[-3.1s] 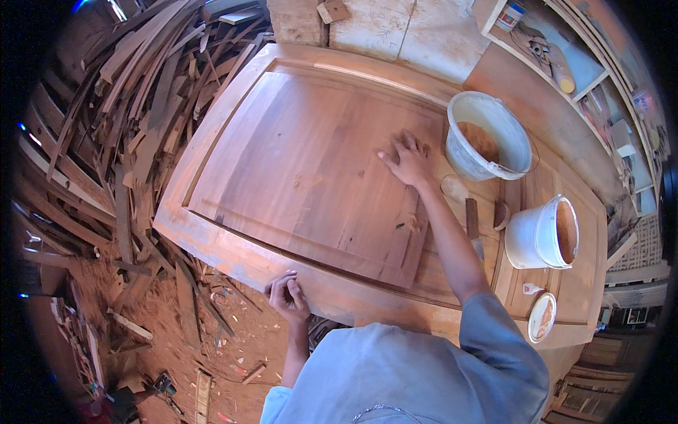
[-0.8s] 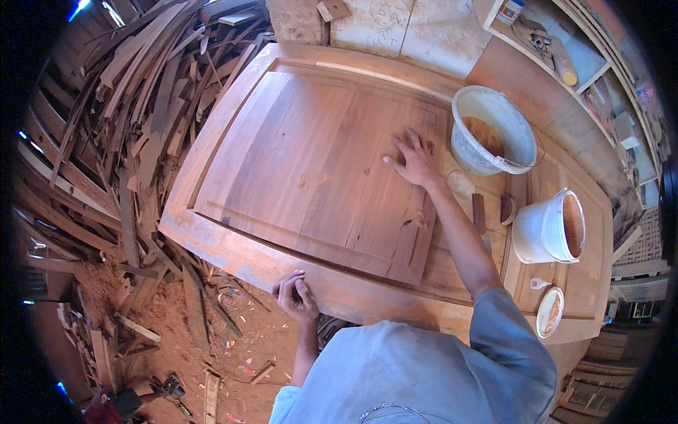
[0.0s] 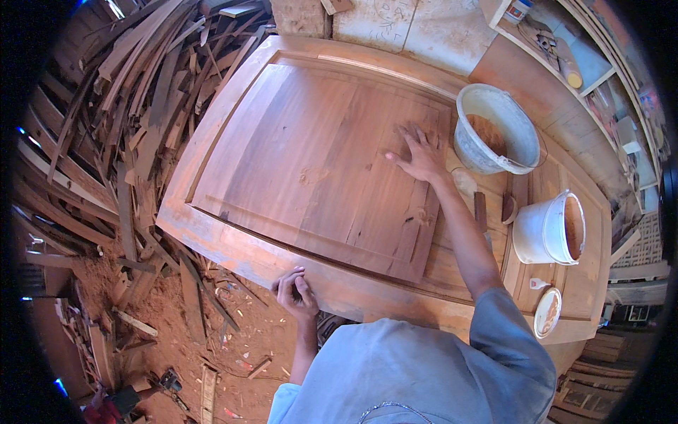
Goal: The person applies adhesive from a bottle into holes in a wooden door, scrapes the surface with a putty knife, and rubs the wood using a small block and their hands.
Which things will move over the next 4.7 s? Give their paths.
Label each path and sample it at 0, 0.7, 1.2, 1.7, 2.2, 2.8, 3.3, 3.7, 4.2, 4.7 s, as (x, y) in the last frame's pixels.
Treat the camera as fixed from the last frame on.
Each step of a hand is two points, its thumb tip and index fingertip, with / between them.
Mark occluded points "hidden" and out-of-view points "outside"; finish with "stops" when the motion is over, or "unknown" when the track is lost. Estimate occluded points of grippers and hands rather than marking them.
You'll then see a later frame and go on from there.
right hand: (387, 156)/(401, 128) (385, 157)/(395, 131) (430, 121)/(435, 107) (476, 118)/(477, 119) (483, 103)/(481, 104) (398, 132)/(400, 133) (391, 156)/(398, 136) stops

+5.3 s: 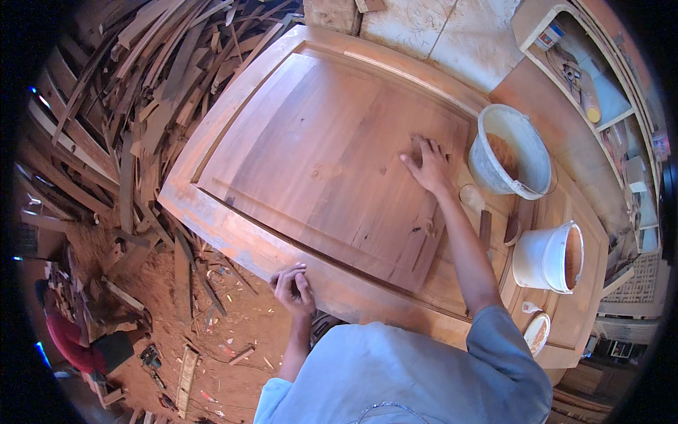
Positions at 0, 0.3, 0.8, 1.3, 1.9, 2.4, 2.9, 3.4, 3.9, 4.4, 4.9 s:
right hand: (402, 154)/(417, 136) (402, 154)/(415, 134) (404, 157)/(415, 141) (403, 154)/(415, 138) (397, 156)/(409, 138) (398, 161)/(411, 139) (400, 158)/(415, 138) (401, 152)/(415, 132) (401, 160)/(414, 140) (412, 161)/(424, 143) (471, 277)/(485, 261)

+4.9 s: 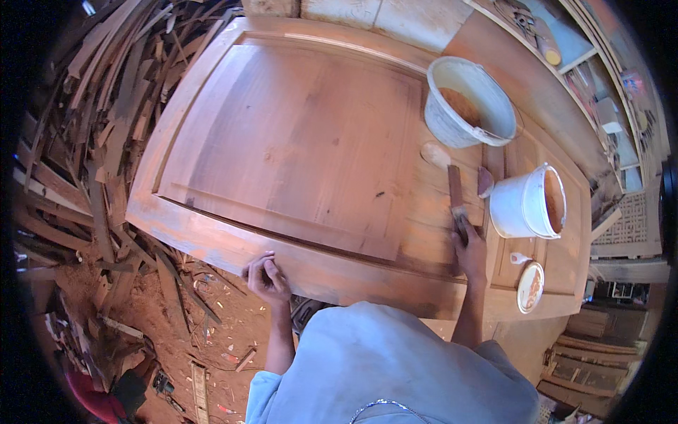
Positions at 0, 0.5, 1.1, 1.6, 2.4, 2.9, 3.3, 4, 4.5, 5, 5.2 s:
long dark wooden sanding block: (457, 197) (457, 197) (452, 207) (373, 222) (256, 191) (271, 169) (264, 172) (258, 173) (249, 185) (249, 182) (247, 204)
putty knife: (461, 225) (465, 224) hidden hidden hidden (449, 239) stops
left hand: (267, 262)/(271, 259) (265, 260)/(270, 258) (269, 259)/(272, 257) (207, 207)/(191, 199) (210, 203)/(191, 194) unknown
right hand: (450, 236)/(463, 218) (463, 234)/(470, 221) (456, 209)/(463, 195) (408, 190)/(393, 184) (312, 195)/(300, 176) (309, 175)/(303, 158) (303, 173)/(295, 156) (300, 176)/(294, 158) (294, 190)/(284, 173) (292, 187)/(280, 171) (294, 204)/(280, 188)

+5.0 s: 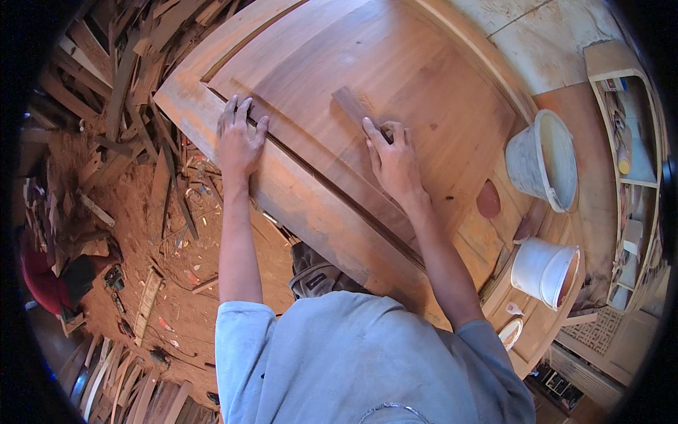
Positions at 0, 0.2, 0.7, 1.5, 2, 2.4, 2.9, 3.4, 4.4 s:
long dark wooden sanding block: (363, 125) (354, 150) (387, 109) (376, 116) (374, 114) (379, 109) (371, 112) (381, 113) (363, 118)
right hand: (371, 147)/(367, 125) (366, 165)/(359, 142) (391, 127)/(388, 107) (382, 135)/(379, 115) (380, 132)/(376, 112) (384, 127)/(379, 106) (380, 133)/(374, 113) (385, 135)/(380, 116) (371, 140)/(363, 119)

